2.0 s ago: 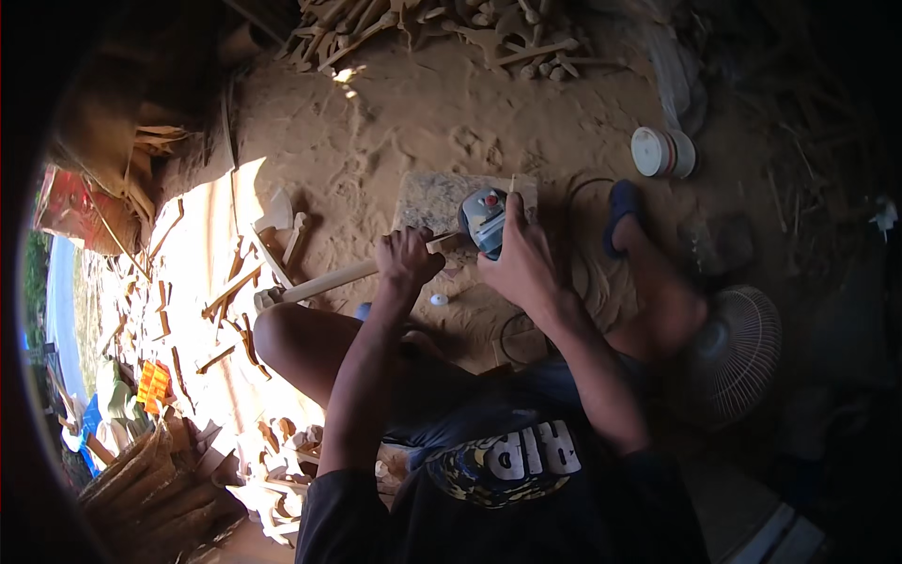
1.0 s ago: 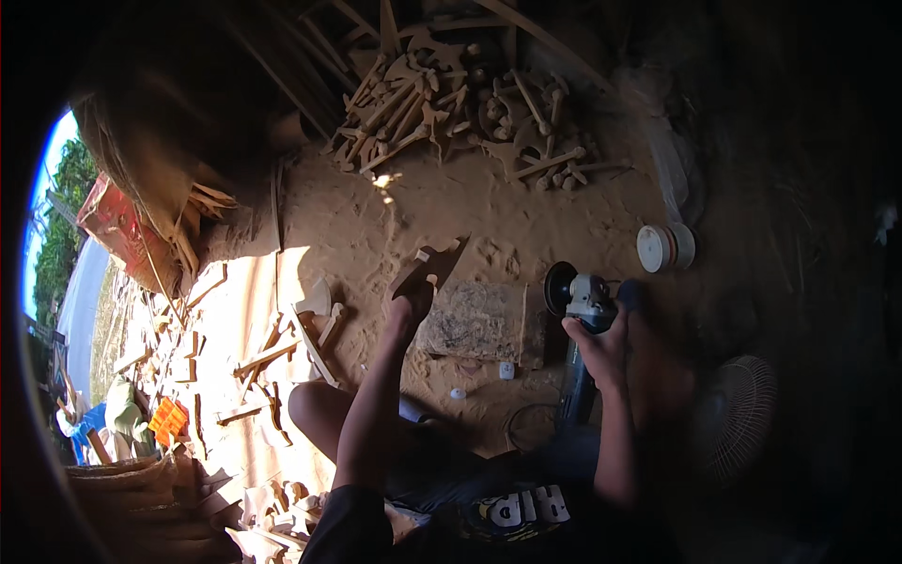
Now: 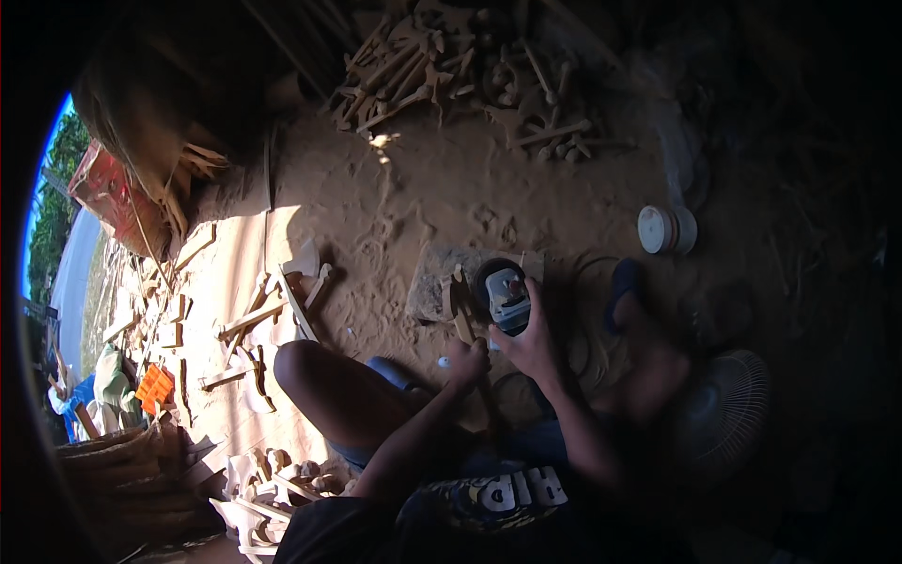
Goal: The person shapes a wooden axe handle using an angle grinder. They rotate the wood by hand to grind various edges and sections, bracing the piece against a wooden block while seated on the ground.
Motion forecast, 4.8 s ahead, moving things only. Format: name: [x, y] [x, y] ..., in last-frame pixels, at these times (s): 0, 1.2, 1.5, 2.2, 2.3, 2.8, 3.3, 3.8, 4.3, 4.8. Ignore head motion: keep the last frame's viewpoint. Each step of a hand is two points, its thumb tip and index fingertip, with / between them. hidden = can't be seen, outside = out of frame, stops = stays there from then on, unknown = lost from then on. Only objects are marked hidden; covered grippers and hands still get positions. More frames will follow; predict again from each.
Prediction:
wooden axe: [471, 347] [469, 345] [473, 342] [472, 340] [472, 339] [453, 313] [400, 255] [415, 233] [411, 240] [415, 244]
angle grinder: [512, 313] [482, 303] [483, 298] [491, 313] [490, 312] [559, 270] [612, 311] [594, 308] [537, 317] [493, 326]
left hand: [481, 341]/[483, 344] [485, 333]/[485, 323] [488, 333]/[487, 323] [488, 337]/[488, 325] [486, 337]/[486, 326] [472, 300]/[464, 282] [402, 247]/[407, 239] [422, 255]/[424, 240] [419, 223]/[415, 226] [424, 221]/[423, 231]
right hand: [493, 327]/[530, 279] [469, 322]/[501, 271] [467, 317]/[499, 265] [475, 331]/[507, 279] [472, 327]/[504, 274] [541, 270]/[581, 234] [611, 295]/[638, 276] [584, 310]/[610, 279] [511, 326]/[551, 277] [475, 340]/[503, 282]

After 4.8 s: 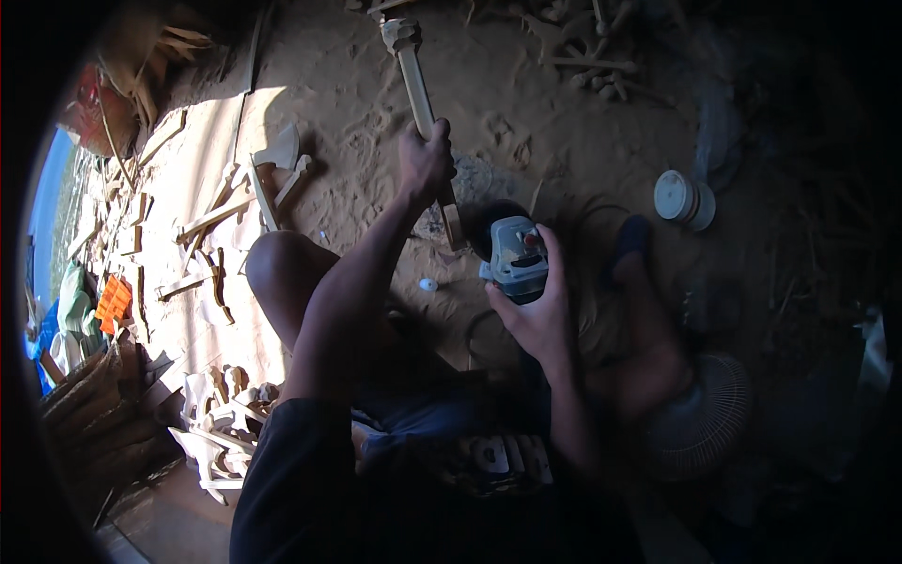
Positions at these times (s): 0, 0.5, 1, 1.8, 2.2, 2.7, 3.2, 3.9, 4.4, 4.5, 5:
wooden axe: [430, 148] [432, 151] [428, 148] [428, 151] [428, 152] [420, 155] [497, 208] [490, 156] [488, 149] [486, 149] [495, 164]
angle grinder: [520, 276] [511, 275] [506, 251] [508, 281] [507, 273] [500, 269] [617, 303] [594, 291] [565, 252] [561, 252] [561, 272]
left hand: [448, 122]/[443, 134] [448, 126]/[441, 136] [446, 127]/[440, 141] [440, 125]/[437, 138] [442, 130]/[437, 139] [429, 128]/[425, 140] [504, 188]/[499, 204] [464, 146]/[477, 132] [465, 144]/[484, 133] [466, 147]/[483, 134] [459, 149]/[474, 140]
right hand: [494, 288]/[543, 224] [489, 290]/[535, 226] [483, 266]/[524, 203] [488, 299]/[528, 237] [486, 289]/[529, 223] [482, 286]/[523, 220] [596, 295]/[639, 270] [612, 275]/[596, 270] [550, 237]/[560, 215] [545, 236]/[561, 212] [551, 253]/[575, 245]

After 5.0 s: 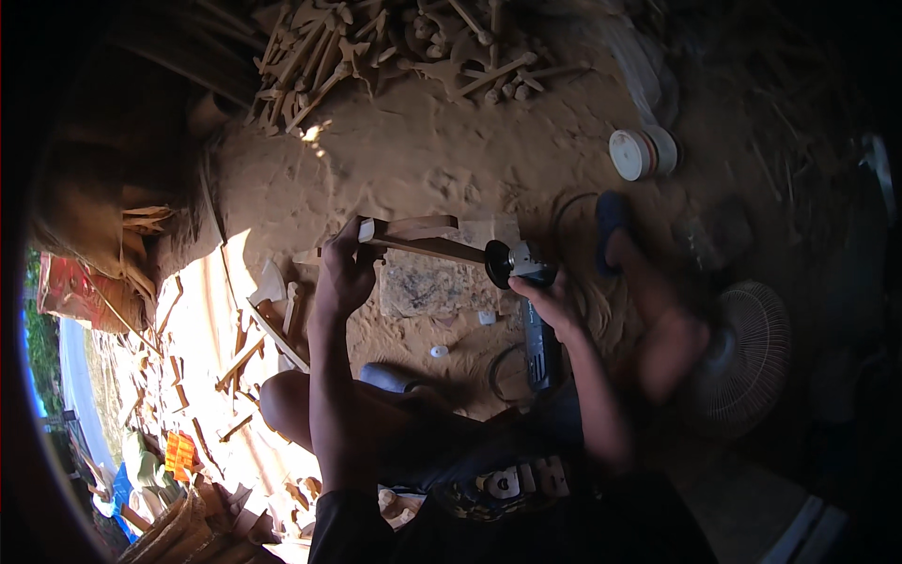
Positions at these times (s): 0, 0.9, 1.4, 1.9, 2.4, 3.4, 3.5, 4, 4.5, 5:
wooden axe: [409, 241] [412, 239] [411, 227] [433, 230] [429, 224] [443, 222] [444, 223] [453, 226] [455, 227] [430, 231]
angle grinder: [534, 293] [535, 284] [591, 289] [563, 300] [548, 303] [551, 296] [546, 295] [550, 295] [548, 292] [559, 295]
left hand: [374, 244]/[380, 231] [375, 243]/[381, 232] [381, 203]/[359, 198] [421, 230]/[390, 198] [434, 229]/[403, 198] [445, 225]/[417, 186] [450, 226]/[422, 187] [452, 232]/[430, 187] [451, 235]/[435, 190] [416, 225]/[393, 191]
right hand: [513, 283]/[540, 261] [510, 278]/[533, 249] [573, 277]/[597, 262] [544, 300]/[579, 270] [530, 308]/[564, 274] [533, 300]/[567, 266] [529, 303]/[564, 267] [532, 300]/[566, 265] [532, 298]/[565, 264] [542, 298]/[576, 269]

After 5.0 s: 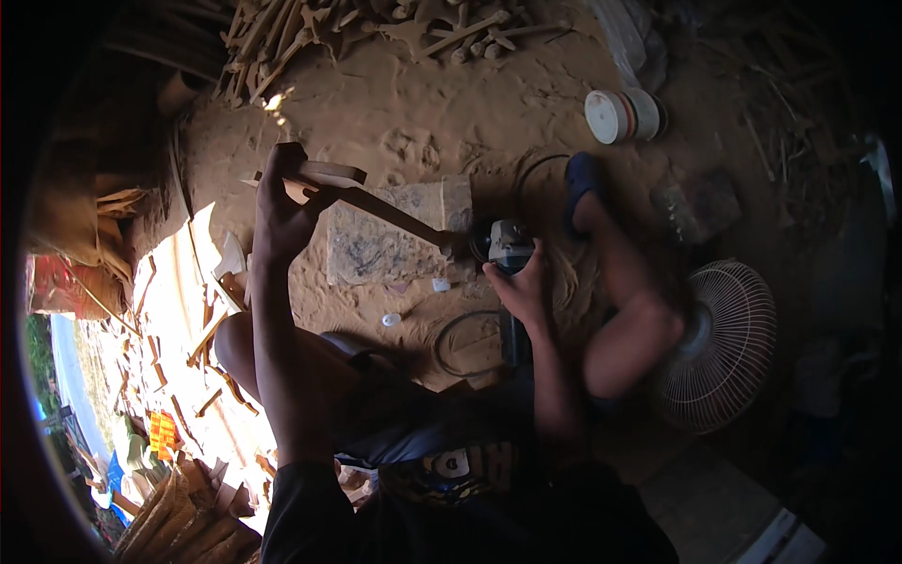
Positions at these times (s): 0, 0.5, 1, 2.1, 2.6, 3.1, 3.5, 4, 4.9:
wooden axe: [352, 197] [356, 204] [351, 198] [345, 222] [348, 220] [347, 219] [346, 221] [347, 239] [356, 234]
angle grinder: [510, 264] [498, 267] [493, 266] [513, 262] [492, 268] [491, 270] [494, 272] [505, 264] [525, 264]
left hand: [338, 192]/[311, 158] [330, 194]/[303, 171] [327, 197]/[303, 173] [316, 204]/[276, 197] [314, 203]/[275, 196] [315, 203]/[275, 195] [315, 204]/[276, 195] [331, 217]/[327, 229] [343, 214]/[345, 220]
right hand: [491, 267]/[531, 235] [479, 273]/[520, 239] [471, 273]/[513, 236] [490, 265]/[533, 234] [472, 277]/[513, 242] [473, 280]/[514, 245] [473, 283]/[516, 248] [485, 269]/[529, 239] [500, 271]/[545, 242]

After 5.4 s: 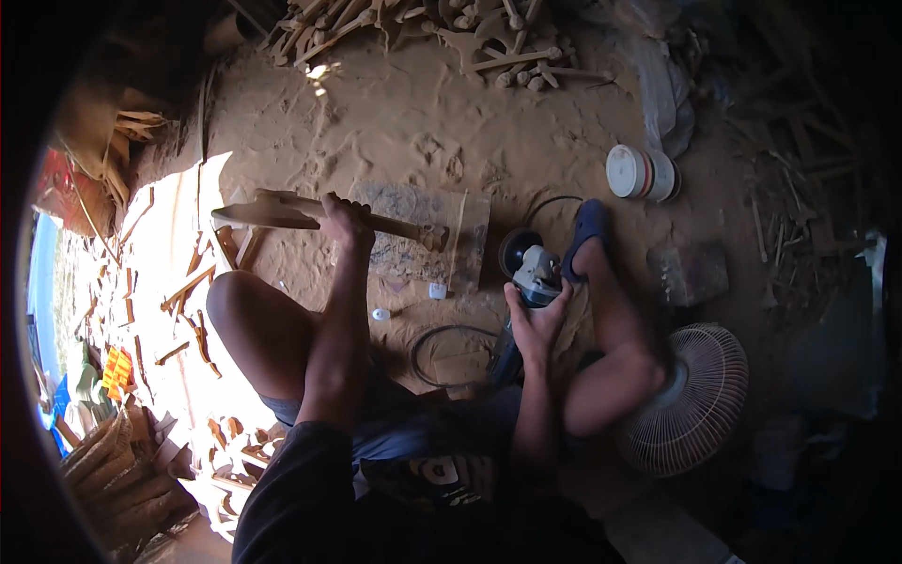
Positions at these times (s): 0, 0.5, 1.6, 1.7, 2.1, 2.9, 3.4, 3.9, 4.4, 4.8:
wooden axe: [321, 216] [343, 212] [340, 203] [355, 198] [367, 188] [382, 183] [391, 182] [387, 182] [389, 186] [387, 192]
angle grinder: [533, 292] [503, 291] [473, 286] [482, 285] [476, 292] [483, 292] [477, 293] [474, 296] [472, 297] [478, 290]
left hand: [328, 190]/[336, 198] [346, 199]/[365, 211] [354, 192]/[360, 200] [360, 189]/[366, 198] [380, 183]/[385, 186] [396, 184]/[398, 186] [404, 185]/[404, 190] stops
right hand: [509, 285]/[553, 270] [482, 296]/[530, 271] [458, 291]/[504, 260] [460, 292]/[508, 262] [455, 298]/[502, 266] [459, 300]/[506, 270] [456, 300]/[502, 268] [453, 304]/[498, 269] [452, 308]/[495, 275] [459, 298]/[505, 267]

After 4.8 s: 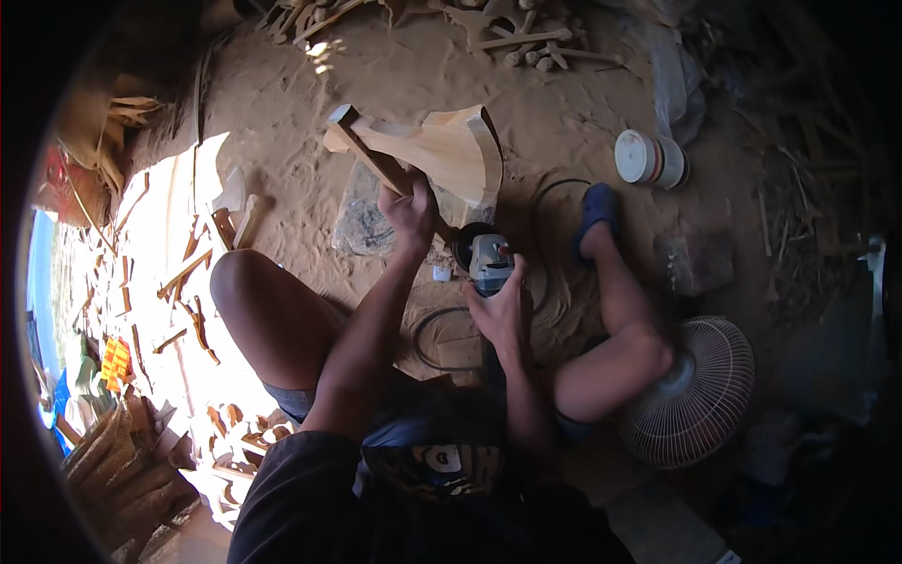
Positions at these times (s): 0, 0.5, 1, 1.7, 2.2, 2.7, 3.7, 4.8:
wooden axe: [399, 172] [403, 176] [399, 180] [339, 208] [335, 204] [345, 207] [332, 206] [346, 143]
left hand: [415, 171]/[415, 171] [419, 175]/[418, 172] [418, 179]/[415, 171] [352, 180]/[360, 183] [367, 183]/[372, 199] [384, 189]/[384, 197] [350, 186]/[360, 194] [384, 163]/[378, 174]

